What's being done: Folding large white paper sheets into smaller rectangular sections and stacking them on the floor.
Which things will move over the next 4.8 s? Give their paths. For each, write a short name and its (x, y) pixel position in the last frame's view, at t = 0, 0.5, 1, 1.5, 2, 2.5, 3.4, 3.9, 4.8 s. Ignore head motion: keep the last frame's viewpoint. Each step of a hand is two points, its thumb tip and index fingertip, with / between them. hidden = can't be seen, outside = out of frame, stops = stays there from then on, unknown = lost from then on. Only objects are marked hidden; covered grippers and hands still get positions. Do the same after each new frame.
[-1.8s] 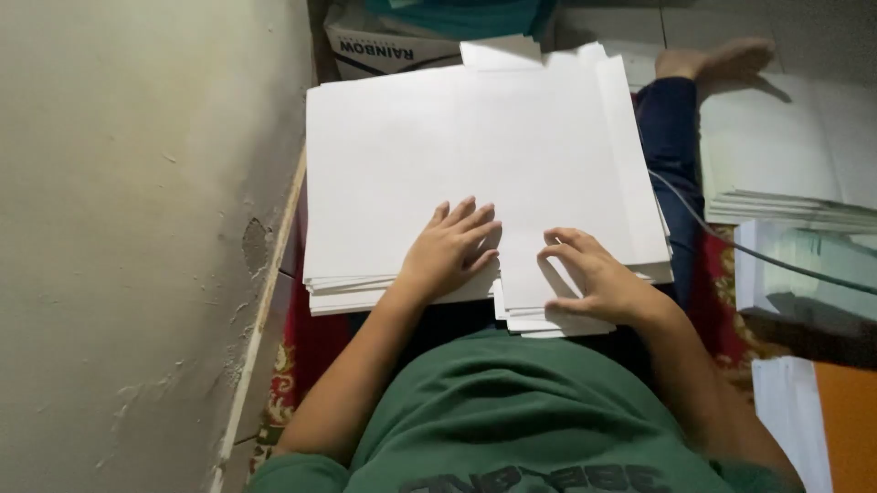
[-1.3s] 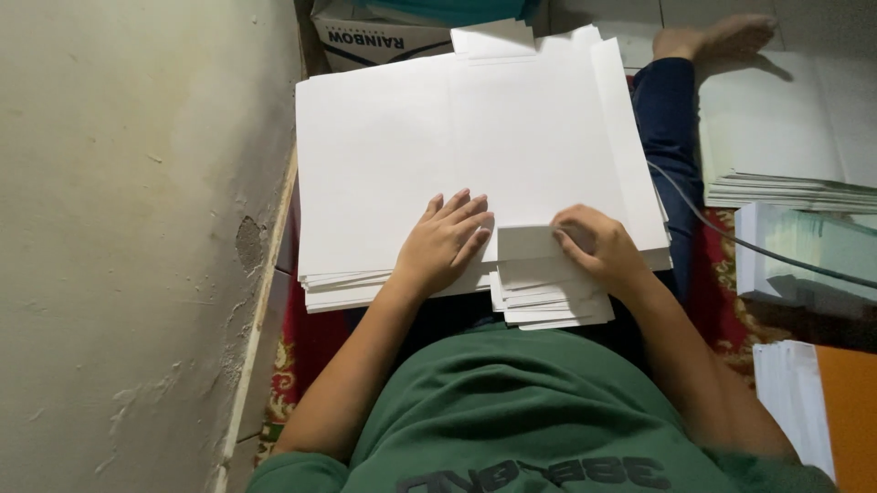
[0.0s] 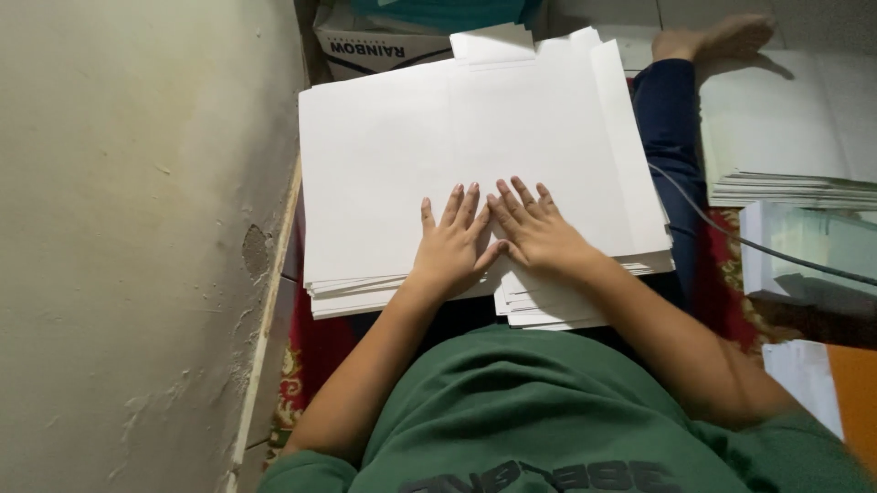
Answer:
white folder sheet with printed cover: (471, 164) (477, 166) (440, 148) (412, 158) (401, 161) (403, 163) stops
left hand: (506, 244)/(492, 204) (509, 267)/(514, 233) (484, 235)/(495, 229) (496, 252)/(515, 230) (491, 254)/(519, 231) (494, 270)/(516, 254) (494, 268)/(526, 257) (496, 271)/(530, 255) (493, 269)/(523, 261)
right hand: (496, 245)/(488, 200) (540, 260)/(536, 212) (511, 241)/(499, 233) (551, 229)/(550, 186) (535, 198)/(530, 166) (526, 238)/(535, 202) (531, 171)/(553, 138) (529, 180)/(555, 143) (532, 119)/(555, 83)

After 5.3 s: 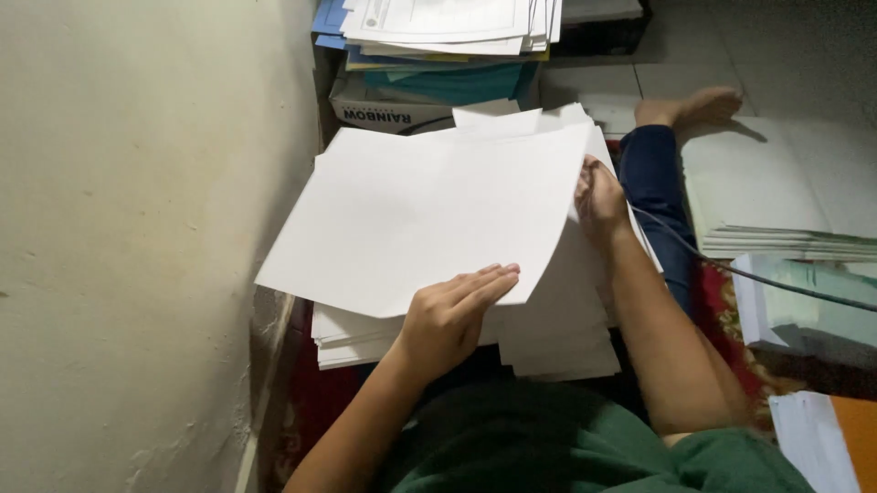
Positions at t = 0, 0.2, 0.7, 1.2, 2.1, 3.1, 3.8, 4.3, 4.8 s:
white folder sheet with printed cover: (432, 216) (478, 226) (472, 242) (469, 252) (472, 251) stops
left hand: (494, 295)/(524, 277) (454, 318)/(487, 302) (370, 227)/(343, 208) (438, 241)/(429, 216) (449, 219)/(440, 196) (438, 232)/(427, 203) (460, 228)/(457, 202) (406, 275)/(380, 252) (439, 223)/(428, 199)
right hand: (592, 164)/(574, 158) (606, 174)/(591, 171) (574, 225)/(583, 203) (536, 232)/(536, 214) (456, 215)/(468, 185) (455, 220)/(464, 188) (460, 217)/(462, 187) (546, 242)/(563, 209) (453, 214)/(464, 184)

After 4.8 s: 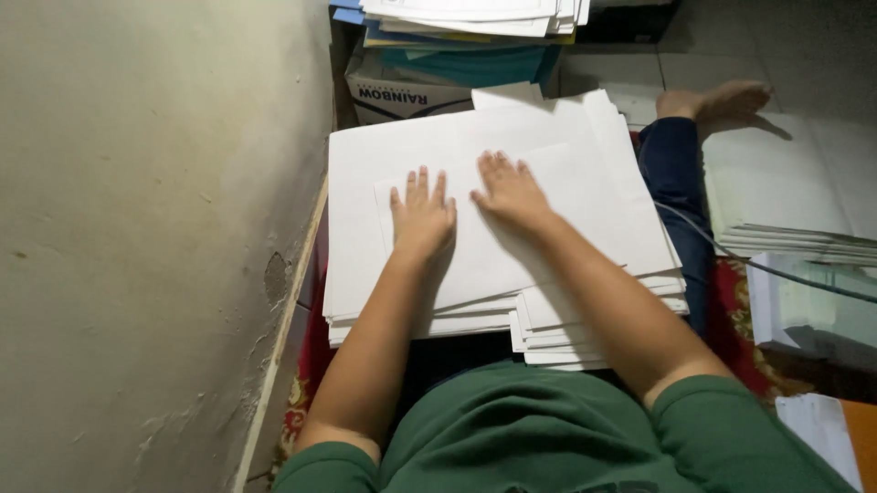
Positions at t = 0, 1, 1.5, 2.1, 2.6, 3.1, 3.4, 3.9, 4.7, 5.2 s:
white folder sheet with printed cover: (491, 227) (485, 233) (485, 226) (497, 212) (381, 178) (455, 199) (498, 184) outside hidden hidden
white folder sheet with printed cover: (459, 137) (459, 137) (459, 137) (459, 137) (459, 137) (459, 137) (459, 137) (459, 137) (486, 200) (487, 200)
left hand: (453, 200)/(442, 175) (416, 211)/(402, 182) (432, 273)/(414, 241) (480, 301)/(470, 245) (448, 270)/(444, 255) (490, 277)/(495, 296) (529, 380)/(516, 382) (466, 296)/(471, 297) (514, 273)/(512, 248) (515, 277)/(513, 247)
right hand: (467, 191)/(480, 161) (530, 178)/(556, 151) (567, 239)/(601, 214) (614, 187)/(590, 171) (560, 244)/(529, 237) (570, 258)/(575, 224) (601, 238)/(617, 205) (613, 1)/(620, 15) (549, 341)/(543, 289) (574, 326)/(570, 285)

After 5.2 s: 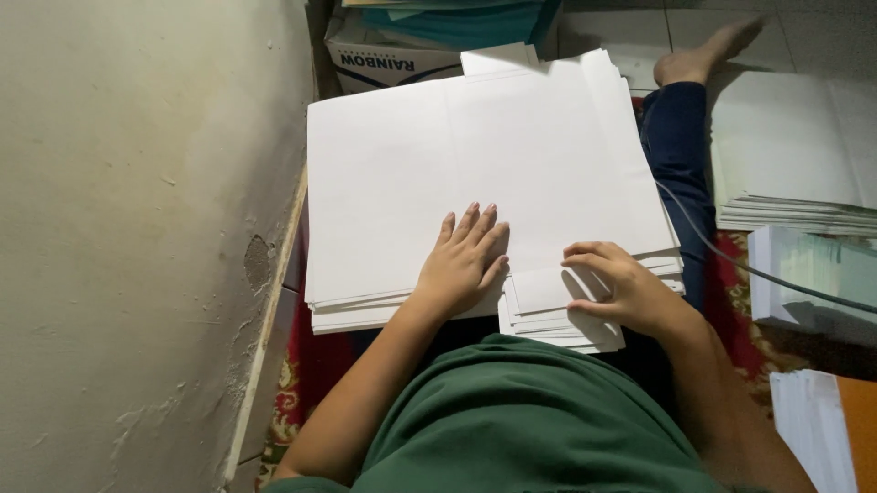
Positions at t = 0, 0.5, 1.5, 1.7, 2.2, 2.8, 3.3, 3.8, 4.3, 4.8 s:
white folder sheet with printed cover: (477, 178) (477, 179) (468, 176) (467, 175) (466, 172) (470, 174) (464, 176) (443, 174) (401, 182) (400, 182)
left hand: (506, 260)/(505, 228) (504, 262)/(505, 228) (489, 246)/(489, 213) (482, 243)/(482, 213) (476, 245)/(480, 209) (501, 256)/(495, 218) (509, 273)/(506, 232) (497, 264)/(501, 229) (498, 278)/(518, 255) (497, 284)/(528, 262)
right hand: (567, 312)/(564, 269) (566, 303)/(556, 275) (520, 240)/(516, 212) (493, 257)/(491, 217) (480, 244)/(485, 204) (508, 233)/(519, 186) (609, 210)/(634, 186) (592, 220)/(590, 191) (540, 261)/(525, 232) (518, 242)/(532, 199)

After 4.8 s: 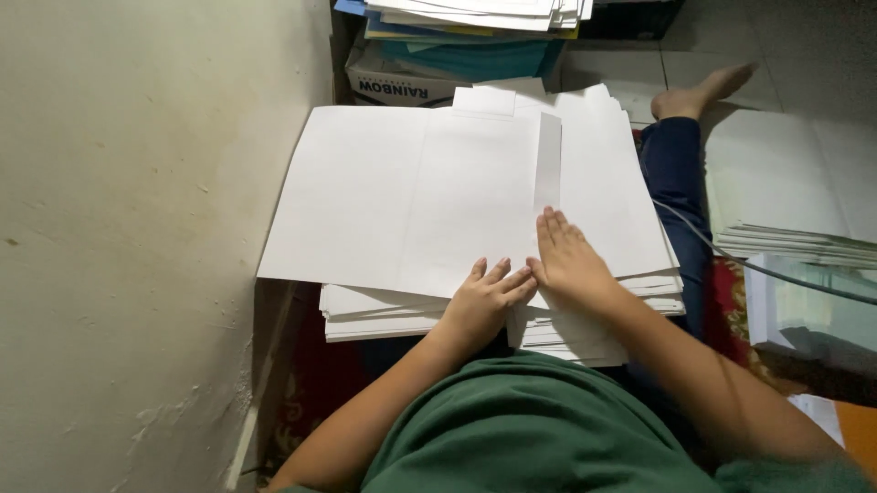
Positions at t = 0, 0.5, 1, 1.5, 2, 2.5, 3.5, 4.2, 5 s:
white folder sheet with printed cover: (415, 200) (415, 197) (413, 197) (415, 196) (416, 197) (516, 200) (486, 229) stops
left hand: (506, 300)/(537, 279) (508, 296)/(533, 280) (510, 293)/(536, 279) (515, 292)/(539, 279) (516, 295)/(537, 280) (487, 294)/(516, 278) (415, 214)/(367, 172) (433, 211)/(418, 186) (446, 209)/(423, 183)
right hand: (526, 261)/(540, 220) (539, 187)/(548, 158) (538, 164)/(550, 136) (544, 227)/(555, 195) (537, 162)/(552, 134) (656, 163)/(633, 157) (576, 227)/(591, 213) (522, 184)/(544, 156) (561, 205)/(576, 176)

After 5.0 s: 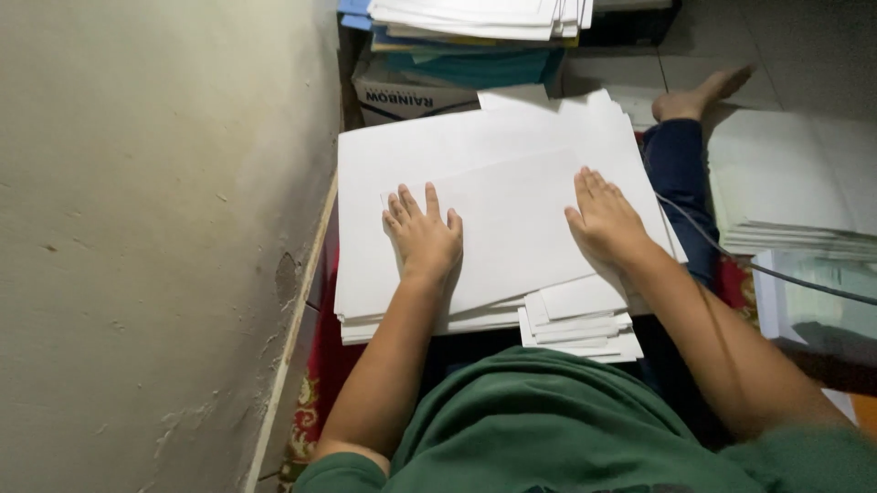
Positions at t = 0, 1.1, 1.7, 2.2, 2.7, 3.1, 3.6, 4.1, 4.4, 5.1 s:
white folder sheet with printed cover: (493, 233) (496, 234) (499, 237) (480, 243) (503, 240) (493, 235) (499, 234) (498, 169) (402, 134) (487, 159)
left hand: (452, 213)/(429, 188) (463, 200)/(439, 179) (420, 259)/(390, 230) (422, 203)/(401, 183) (444, 193)/(423, 171) (437, 247)/(420, 218) (469, 280)/(450, 247) (484, 243)/(474, 199) (428, 237)/(431, 210) (455, 246)/(484, 250)
right hand: (565, 207)/(578, 178) (475, 199)/(490, 167) (532, 245)/(553, 205) (521, 184)/(540, 156) (474, 195)/(487, 167) (562, 219)/(583, 194) (593, 218)/(621, 198) (688, 188)/(581, 165) (579, 244)/(567, 211) (599, 243)/(608, 218)

